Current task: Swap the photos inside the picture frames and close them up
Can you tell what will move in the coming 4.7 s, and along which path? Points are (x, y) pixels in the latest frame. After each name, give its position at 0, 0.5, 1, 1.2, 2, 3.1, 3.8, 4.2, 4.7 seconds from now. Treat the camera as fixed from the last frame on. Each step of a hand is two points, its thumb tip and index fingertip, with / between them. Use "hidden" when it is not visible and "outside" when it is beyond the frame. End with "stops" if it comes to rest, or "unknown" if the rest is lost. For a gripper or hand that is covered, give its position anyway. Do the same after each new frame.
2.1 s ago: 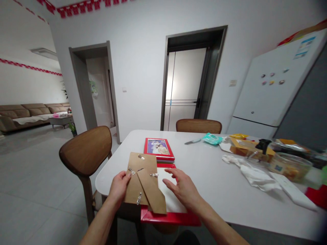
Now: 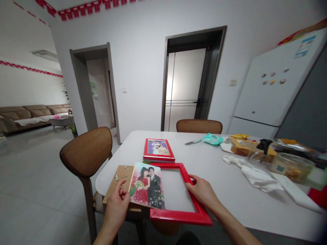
brown backing board with stand: (122, 181) (122, 181) (122, 181) (122, 181) (122, 181) (122, 181) (122, 181) (126, 185) (137, 179)
photo of couple with red dress: (147, 186) (151, 187) (151, 186) (147, 177) (177, 187) (175, 185) (173, 190) stops
left hand: (130, 190)/(127, 180) (139, 199)/(141, 187) (147, 205)/(154, 191) (140, 193)/(148, 181) (157, 194)/(153, 180) (167, 216)/(166, 196) (175, 228)/(172, 209) (125, 209)/(128, 187) (126, 194)/(127, 182)
right hand: (189, 182)/(187, 176) (188, 183)/(187, 177) (185, 185)/(182, 178) (179, 183)/(176, 176) (184, 178)/(181, 174) (182, 176)/(176, 172) (180, 182)/(182, 176) (159, 187)/(158, 181) (148, 195)/(143, 185)

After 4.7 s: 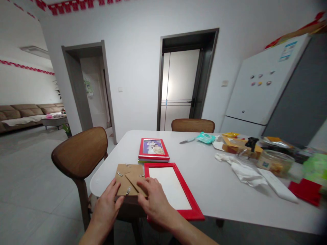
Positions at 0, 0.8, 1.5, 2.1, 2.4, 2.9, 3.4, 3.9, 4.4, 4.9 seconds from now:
red picture frame: (168, 189) (167, 188) (163, 189) (164, 190) (164, 190) (163, 189) (163, 189) (161, 190) stops
brown backing board with stand: (131, 180) (167, 187) (163, 188) (163, 188) (163, 189) (161, 186) (160, 187) (158, 190) (159, 190) (158, 192)
left hand: (120, 195)/(122, 183) (165, 214)/(163, 197) (159, 223)/(157, 206) (160, 222)/(157, 204) (160, 222)/(157, 202) (158, 223)/(157, 204) (159, 224)/(157, 203) (158, 223)/(156, 208) (157, 226)/(156, 208) (157, 229)/(155, 202)
right hand: (142, 195)/(138, 185) (184, 208)/(176, 195) (177, 196)/(172, 191) (176, 183)/(173, 185) (177, 185)/(173, 187) (164, 206)/(160, 207) (167, 215)/(161, 213) (153, 182)/(151, 183) (150, 192)/(149, 191) (154, 170)/(156, 173)

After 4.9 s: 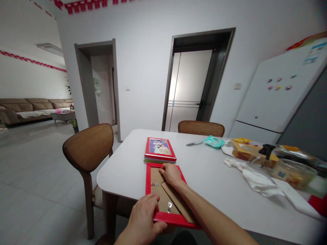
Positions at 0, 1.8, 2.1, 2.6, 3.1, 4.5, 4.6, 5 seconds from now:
red picture frame: (168, 191) (181, 174) (206, 182) (217, 183) (218, 187) stops
photo of couple with red dress: hidden (183, 176) (207, 181) (217, 182) (218, 187) stops
red picture frame: (160, 148) (160, 148) (160, 148) (160, 148) (161, 147) (165, 189) (163, 190) (161, 192)
left hand: (163, 227)/(161, 201) (172, 181)/(160, 165) (197, 194)/(188, 177) (203, 200)/(207, 189) (156, 161)/(154, 150) (148, 181)/(148, 171) (146, 186)/(143, 172) (142, 190)/(141, 174)

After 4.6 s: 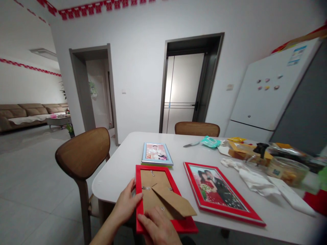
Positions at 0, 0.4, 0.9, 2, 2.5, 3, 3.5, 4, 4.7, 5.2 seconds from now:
red picture frame: (161, 195) (158, 197) (158, 197) (157, 198) (158, 198) (162, 199) (162, 199) (162, 198) (163, 198) (168, 195)
brown backing board with stand: (160, 193) (157, 195) (157, 195) (157, 196) (156, 195) (160, 197) (160, 197) (160, 194) (122, 187) (123, 188)
left hand: (142, 192)/(140, 177) (139, 196)/(138, 179) (141, 200)/(138, 182) (141, 199)/(139, 183) (141, 200)/(139, 184) (144, 199)/(143, 183) (145, 199)/(143, 183) (148, 196)/(144, 182) (113, 180)/(112, 183) (128, 186)/(126, 175)
right hand: (146, 225)/(137, 216) (154, 217)/(146, 209) (172, 194)/(168, 193) (145, 186)/(144, 188) (160, 217)/(155, 217) (157, 176)/(156, 177) (159, 190)/(158, 185) (165, 196)/(160, 186) (177, 191)/(176, 183) (181, 186)/(180, 172)

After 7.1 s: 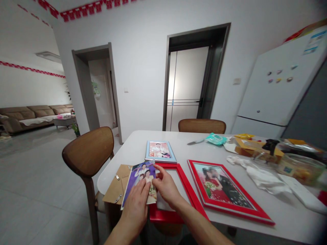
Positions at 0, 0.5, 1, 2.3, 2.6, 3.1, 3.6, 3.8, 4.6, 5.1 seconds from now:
red picture frame: (174, 191) (174, 191) (174, 191) (174, 191) (174, 191) (174, 191) (174, 191) (169, 189) (164, 189) (162, 190)
purple wedding photo with beige back: (141, 182) (160, 178) (175, 187) (169, 187) (170, 188) (170, 188) hidden hidden hidden hidden
brown backing board with stand: (120, 182) (120, 182) (120, 182) (120, 182) (126, 186) (135, 183) (168, 191) (169, 189) (162, 189) (159, 190)
left hand: (142, 202)/(150, 182) (153, 181)/(153, 173) (160, 206)/(157, 186) (149, 207)/(147, 188) (118, 207)/(118, 187) (131, 203)/(130, 188) (171, 215)/(167, 198) (171, 221)/(164, 197) (159, 221)/(159, 203) (161, 229)/(160, 207)
right hand: (152, 177)/(152, 165) (174, 175)/(167, 171) (182, 178)/(175, 172) (172, 197)/(169, 192) (150, 206)/(149, 199) (149, 199)/(145, 187) (189, 206)/(183, 195) (186, 205)/(180, 195) (177, 202)/(173, 192) (177, 205)/(174, 196)

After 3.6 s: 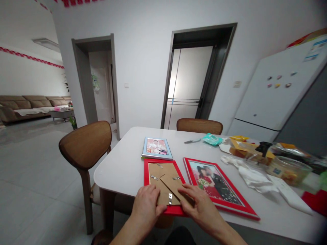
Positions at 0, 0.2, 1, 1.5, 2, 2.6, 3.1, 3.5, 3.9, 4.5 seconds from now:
red picture frame: (166, 184) (166, 183) (161, 183) (159, 184) (159, 183) (160, 184) (161, 184) (161, 184) (159, 184) (156, 187)
brown backing board with stand: (166, 183) (166, 181) (160, 182) (157, 182) (157, 182) (160, 182) (160, 183) (160, 183) (158, 183) (155, 184)
left hand: (165, 208)/(162, 192) (164, 214)/(160, 191) (153, 213)/(154, 197) (154, 220)/(155, 201) (157, 219)/(154, 201) (157, 218)/(154, 200) (157, 217)/(154, 197) (156, 217)/(153, 193) (156, 217)/(154, 194) (154, 219)/(153, 198)
right hand: (183, 200)/(178, 191) (180, 200)/(175, 190) (172, 196)/(168, 187) (172, 200)/(169, 191) (167, 203)/(160, 195) (167, 198)/(164, 187) (172, 178)/(168, 179) (172, 179)/(169, 182) (163, 177)/(159, 175) (148, 180)/(145, 182)

